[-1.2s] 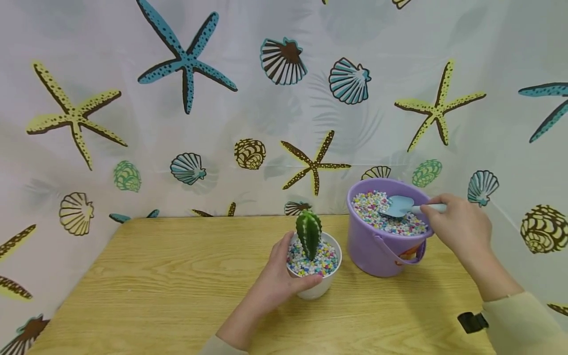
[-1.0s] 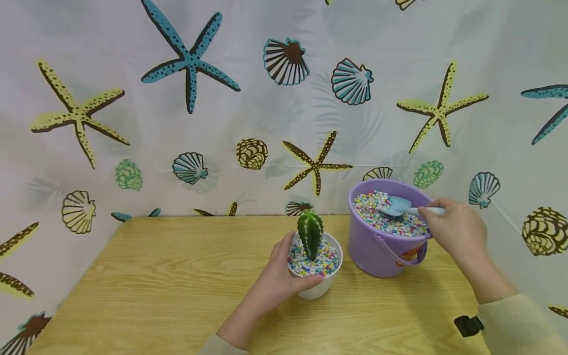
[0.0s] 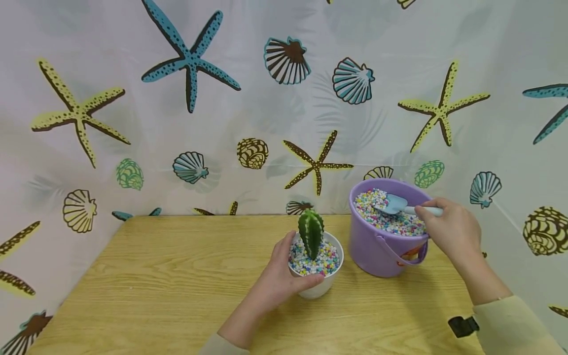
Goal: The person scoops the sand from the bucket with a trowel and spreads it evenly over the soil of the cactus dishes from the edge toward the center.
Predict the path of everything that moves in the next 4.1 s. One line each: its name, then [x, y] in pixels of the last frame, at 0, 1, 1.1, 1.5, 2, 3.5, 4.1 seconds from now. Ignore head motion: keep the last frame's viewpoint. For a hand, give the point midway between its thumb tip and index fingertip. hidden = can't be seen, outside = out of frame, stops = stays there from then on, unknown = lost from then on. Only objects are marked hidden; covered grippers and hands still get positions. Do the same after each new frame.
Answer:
light blue trowel: [405, 208] [403, 207] [403, 207] [405, 205] [411, 206] [414, 214] [409, 223]
right hand: [391, 204] [389, 203] [389, 202] [392, 203] [399, 206] [402, 215] [395, 220]

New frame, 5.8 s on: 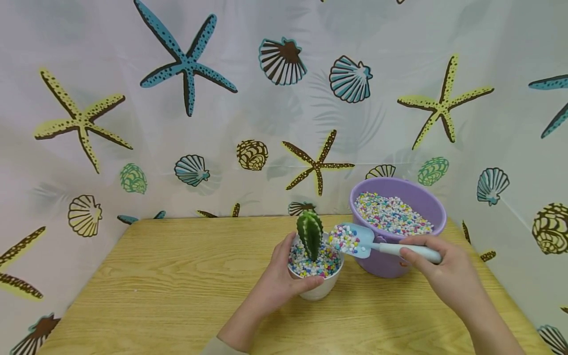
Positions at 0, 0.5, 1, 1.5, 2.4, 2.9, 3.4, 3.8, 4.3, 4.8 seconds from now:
light blue trowel: [378, 247] [373, 251] [368, 253] [366, 253] [365, 251] [366, 249] stops
right hand: [373, 239] [367, 243] [361, 245] [359, 245] stops

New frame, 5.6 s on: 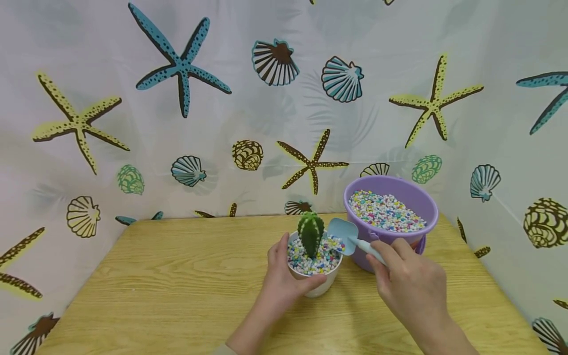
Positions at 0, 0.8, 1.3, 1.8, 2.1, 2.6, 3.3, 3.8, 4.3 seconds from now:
light blue trowel: [356, 242] [355, 240] [352, 240] [353, 239] [355, 238] [361, 234] [364, 232] [367, 230] [377, 221]
right hand: [347, 244] [345, 243] [342, 245] [343, 243] [346, 242] [353, 236] [355, 235] [359, 232] [370, 224]

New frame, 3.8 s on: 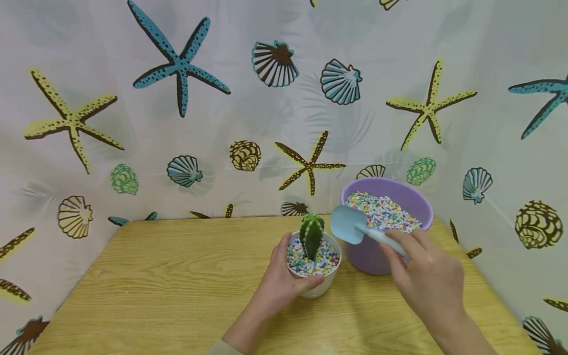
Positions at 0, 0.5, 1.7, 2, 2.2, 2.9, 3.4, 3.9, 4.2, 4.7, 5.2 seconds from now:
light blue trowel: [366, 231] [375, 222] [413, 208] [412, 209] [412, 209] [413, 209] [409, 209] stops
right hand: [358, 233] [369, 225] [403, 208] [401, 207] [400, 205] stops

